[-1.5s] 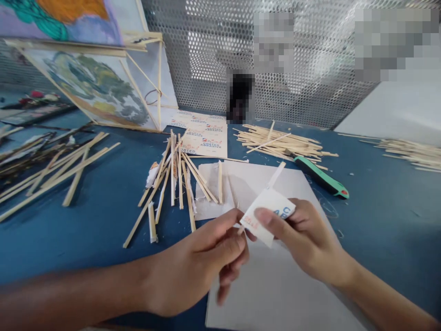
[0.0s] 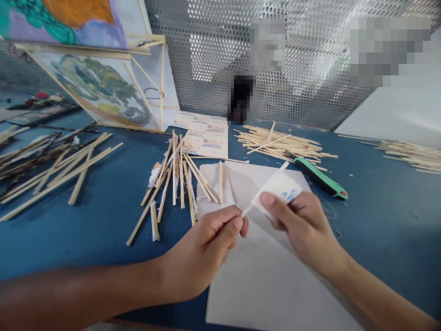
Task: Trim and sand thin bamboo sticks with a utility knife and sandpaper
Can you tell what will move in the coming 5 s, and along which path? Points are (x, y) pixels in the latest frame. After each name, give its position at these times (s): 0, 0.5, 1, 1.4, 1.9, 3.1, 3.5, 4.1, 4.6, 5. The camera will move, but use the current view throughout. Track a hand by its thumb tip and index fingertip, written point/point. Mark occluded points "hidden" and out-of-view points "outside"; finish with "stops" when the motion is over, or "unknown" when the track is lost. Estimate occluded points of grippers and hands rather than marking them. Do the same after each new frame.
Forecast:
thin bamboo stick: (263, 191) (260, 193) (262, 193) (262, 198) (264, 193) (257, 195) (269, 199) (284, 195) (280, 189) (274, 187)
folded piece of sandpaper: (278, 191) (294, 171) (296, 169) (294, 174) (278, 192) (296, 170) (293, 164) (260, 206) stops
left hand: (243, 214)/(241, 240) (245, 215)/(244, 241) (244, 218)/(243, 242) (245, 219)/(244, 244) (244, 220)/(245, 243) (244, 215)/(253, 218) (245, 222)/(252, 223) (218, 214)/(247, 196) (210, 206)/(243, 188) (213, 207)/(241, 188)
right hand: (271, 183)/(292, 214) (268, 186)/(293, 214) (273, 185)/(294, 210) (274, 184)/(294, 211) (270, 190)/(297, 214) (291, 170)/(316, 191) (288, 160)/(305, 179) (351, 183)/(322, 184) (331, 179)/(317, 187) (322, 175)/(315, 183)

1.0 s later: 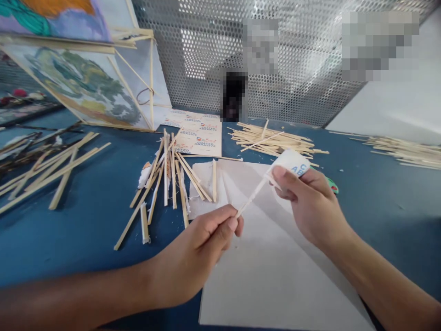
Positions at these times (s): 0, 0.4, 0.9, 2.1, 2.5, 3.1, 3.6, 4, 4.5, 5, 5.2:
thin bamboo stick: (255, 193) (255, 198) (257, 193) (250, 195) (263, 199) (277, 194) (273, 189) (267, 187) (246, 175) (229, 187) (228, 212)
folded piece of sandpaper: (289, 168) (287, 173) (272, 191) (289, 169) (286, 163) (254, 206) stops
left hand: (237, 219)/(236, 244) (238, 219)/(237, 245) (237, 221)/(238, 244) (237, 215)/(247, 219) (238, 223)/(246, 223) (210, 216)/(239, 196) (202, 207)/(235, 189) (205, 208)/(233, 188) (211, 205)/(229, 188) (213, 191)/(231, 200) (219, 198)/(237, 210)
right hand: (267, 184)/(287, 210) (267, 184)/(288, 210) (263, 190)/(291, 213) (285, 169)/(308, 190) (281, 160)/(298, 178) (342, 182)/(314, 183) (322, 177)/(309, 186) (313, 174)/(307, 182) (256, 235)/(265, 247) unknown

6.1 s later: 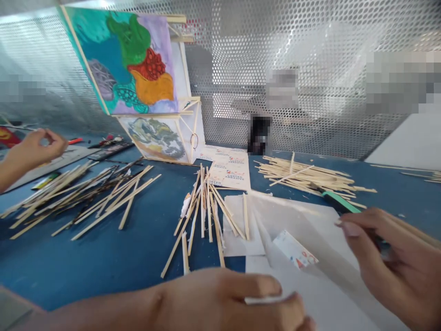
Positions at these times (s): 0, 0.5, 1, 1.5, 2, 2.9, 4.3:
thin bamboo stick: (273, 238) (273, 229) (278, 232) (286, 261) (312, 243) (334, 228) (343, 232)
left hand: (285, 314)/(297, 283) (268, 246)/(266, 228) (255, 231)/(259, 230) (273, 272)/(277, 264) (285, 289)/(280, 288) (265, 254)/(268, 247) (255, 233)/(261, 234)
right hand: (345, 231)/(343, 234) (333, 242)/(328, 247) (336, 241)/(335, 245) (303, 271)/(299, 267) (322, 303)/(293, 284) unknown

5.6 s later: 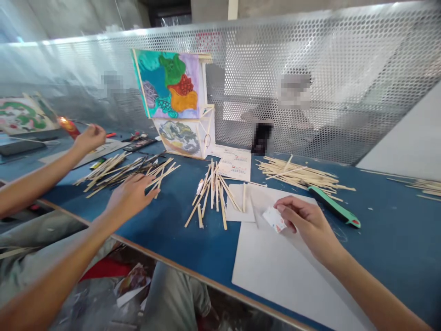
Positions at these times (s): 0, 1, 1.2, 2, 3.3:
thin bamboo stick: hidden hidden hidden (228, 179) (280, 191)
left hand: (162, 189)/(160, 185) (229, 189)/(232, 195) (228, 188)/(230, 194) (238, 184)/(240, 178) (230, 181)/(237, 177)
right hand: (279, 205)/(276, 211) (276, 209)/(274, 224) (276, 210)/(275, 224) (264, 220)/(262, 211) (269, 213)/(269, 229)

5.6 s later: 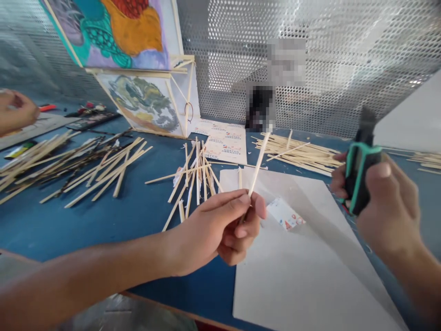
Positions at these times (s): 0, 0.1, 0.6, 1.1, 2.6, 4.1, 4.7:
green and black utility knife: hidden (331, 184) (310, 185) (304, 208) (348, 151) (299, 210) (297, 205)
thin bamboo stick: (256, 177) (262, 175) (272, 185) (283, 172) (273, 179) (273, 200) (265, 194)
left hand: (256, 196)/(260, 218) (257, 197)/(259, 224) (268, 207)/(252, 239) (263, 212)/(263, 238) (265, 204)/(261, 228) (270, 223)/(266, 249) (266, 214)/(256, 239)

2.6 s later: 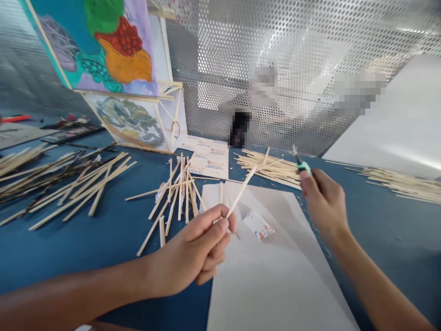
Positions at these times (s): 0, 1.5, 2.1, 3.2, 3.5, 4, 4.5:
green and black utility knife: (303, 169) (264, 221) (263, 217) (268, 226) (306, 168) (254, 199) (280, 209)
thin bamboo stick: (240, 196) (240, 214) (234, 209) (241, 224) (235, 214) (224, 197) (234, 204)
left hand: (232, 218)/(231, 240) (236, 235)/(233, 259) (234, 227)/(226, 250) (240, 247)/(237, 273) (239, 236)/(230, 261) (229, 211)/(217, 230) (232, 224)/(228, 248)
right hand: (300, 178)/(295, 181) (258, 234)/(255, 208) (255, 227)/(257, 207) (260, 232)/(258, 212) (299, 180)/(292, 182) (246, 208)/(247, 200) (273, 216)/(269, 200)

